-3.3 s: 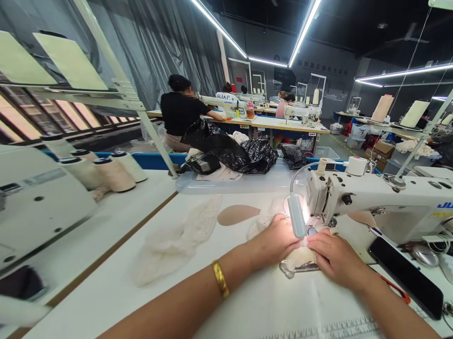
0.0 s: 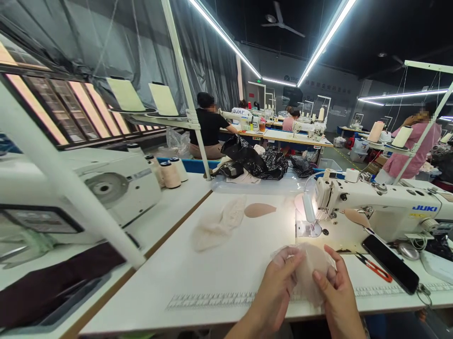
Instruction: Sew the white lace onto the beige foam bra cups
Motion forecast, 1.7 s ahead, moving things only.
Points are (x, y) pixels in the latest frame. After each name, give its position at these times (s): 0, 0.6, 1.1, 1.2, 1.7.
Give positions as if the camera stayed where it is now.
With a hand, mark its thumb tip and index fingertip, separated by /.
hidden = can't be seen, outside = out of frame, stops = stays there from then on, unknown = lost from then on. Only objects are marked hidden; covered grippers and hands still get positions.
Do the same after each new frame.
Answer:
beige foam bra cup with white lace: (310, 271) (304, 260) (318, 265) (313, 260) (310, 265)
left hand: (306, 251)/(303, 257) (302, 239)/(303, 239) unknown
right hand: (317, 270)/(325, 247) (316, 279)/(325, 251) (310, 248)/(310, 257) (306, 242)/(311, 248) (321, 246)/(310, 250)

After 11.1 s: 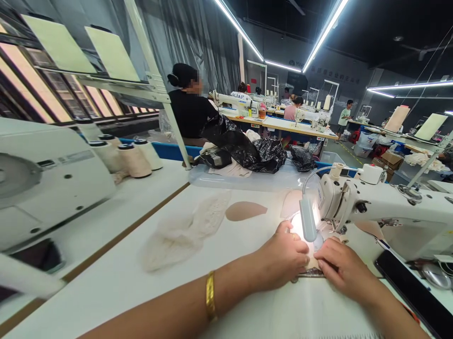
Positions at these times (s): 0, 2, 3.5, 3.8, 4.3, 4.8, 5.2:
beige foam bra cup with white lace: (309, 250) (303, 250) (282, 225) (281, 225) (279, 224) (279, 229) (281, 240)
pale bra cup with white lace: hidden (269, 236) (215, 247) stops
left hand: (301, 260)/(292, 269) (314, 261)/(310, 241) (286, 270)/(299, 255) (281, 268)/(293, 244) (277, 259)/(283, 247) (278, 260)/(282, 257) (284, 255)/(278, 270)
right hand: (323, 261)/(316, 265) (316, 257)/(312, 258) (298, 278)/(289, 284) (303, 275)/(290, 274) (305, 269)/(297, 276) (304, 268)/(297, 274) (298, 270)/(292, 251)

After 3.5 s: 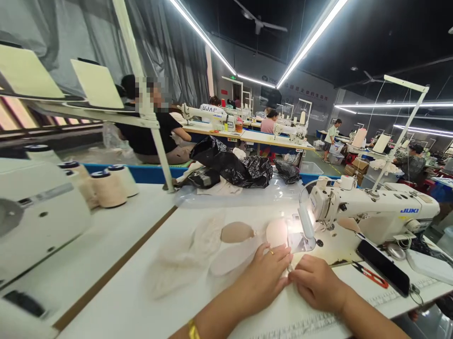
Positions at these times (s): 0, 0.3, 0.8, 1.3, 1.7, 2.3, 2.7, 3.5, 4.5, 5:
beige foam bra cup with white lace: (278, 235) (277, 236) (275, 236) (276, 240) (280, 249) (290, 267) (291, 267) (295, 287) (299, 292) (289, 272)
left hand: (287, 277)/(296, 260) (282, 275)/(290, 251) (277, 268)/(281, 256) (278, 268)/(281, 265) (284, 262)/(280, 277) (291, 251)/(274, 266) (292, 251)/(275, 270) (297, 262)/(277, 274) (304, 279)/(290, 292) (290, 255)/(279, 268)
right hand: (299, 280)/(291, 287) (303, 276)/(292, 277) (303, 270)/(297, 278) (303, 269)/(297, 277) (299, 271)/(292, 255) (301, 259)/(302, 266) (299, 261)/(300, 265) (328, 277)/(314, 270) (302, 287)/(295, 295) (356, 261)/(351, 267)

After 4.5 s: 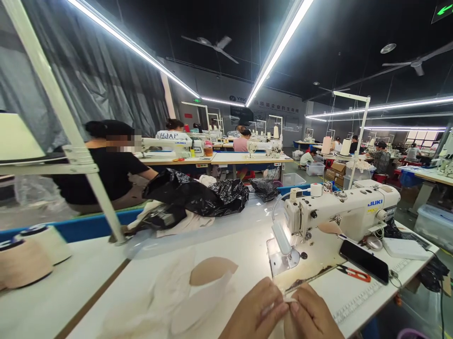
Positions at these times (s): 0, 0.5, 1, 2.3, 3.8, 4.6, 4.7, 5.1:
beige foam bra cup with white lace: (287, 315) (273, 297) (281, 303) (271, 308) (272, 310) (275, 310) (276, 310) (279, 311)
orange thread snips: (355, 274) (355, 274) (344, 274) (289, 285) (288, 288) (295, 286) (296, 286) (300, 286)
left hand: (288, 300)/(277, 319) (271, 279)/(263, 296) (282, 284)/(278, 303) (278, 282)/(274, 295) (278, 287)/(277, 298) (279, 289)/(277, 300) stops
right hand: (290, 309)/(285, 320) (343, 263)/(340, 271) (345, 271)/(344, 281) (289, 293)/(285, 286) (291, 295)/(285, 290) (292, 293)/(287, 286) (288, 295)/(288, 295) (289, 295)/(291, 294)

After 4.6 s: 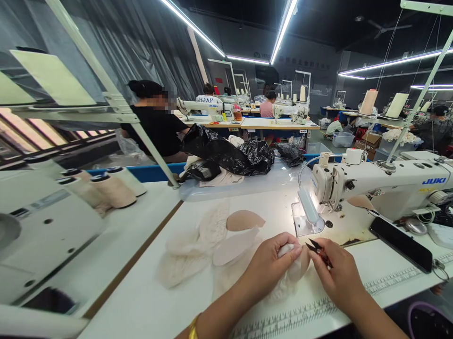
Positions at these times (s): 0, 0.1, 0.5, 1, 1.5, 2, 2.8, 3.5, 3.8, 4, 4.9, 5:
beige foam bra cup with white lace: (297, 264) (299, 264) (301, 266) (296, 263) (296, 263) (296, 264) (305, 263) (298, 280) (299, 278) (300, 279) (304, 294) (307, 300)
orange thread snips: (319, 250) (320, 250) (324, 251) (314, 251) (311, 252) (311, 253) (334, 255) (358, 258) stops
left hand: (302, 247)/(299, 255) (304, 249)/(301, 256) (302, 250)/(299, 258) (300, 247)/(299, 255) (301, 249)/(299, 256) (301, 249)/(299, 256) (307, 275)/(312, 247) (305, 246)/(300, 256) (302, 245)/(298, 253) (303, 245)/(298, 254) (307, 284)/(311, 259) (317, 321)/(317, 283)
right hand: (313, 253)/(309, 246) (310, 254)/(309, 253) (311, 254)/(313, 253) (312, 255)/(310, 251) (312, 256)/(308, 252) (313, 257)/(308, 255) (314, 245)/(320, 258) (314, 246)/(313, 260) (327, 236)/(323, 249) (322, 238)/(318, 244) (325, 288)/(327, 300) (327, 290)/(328, 297)

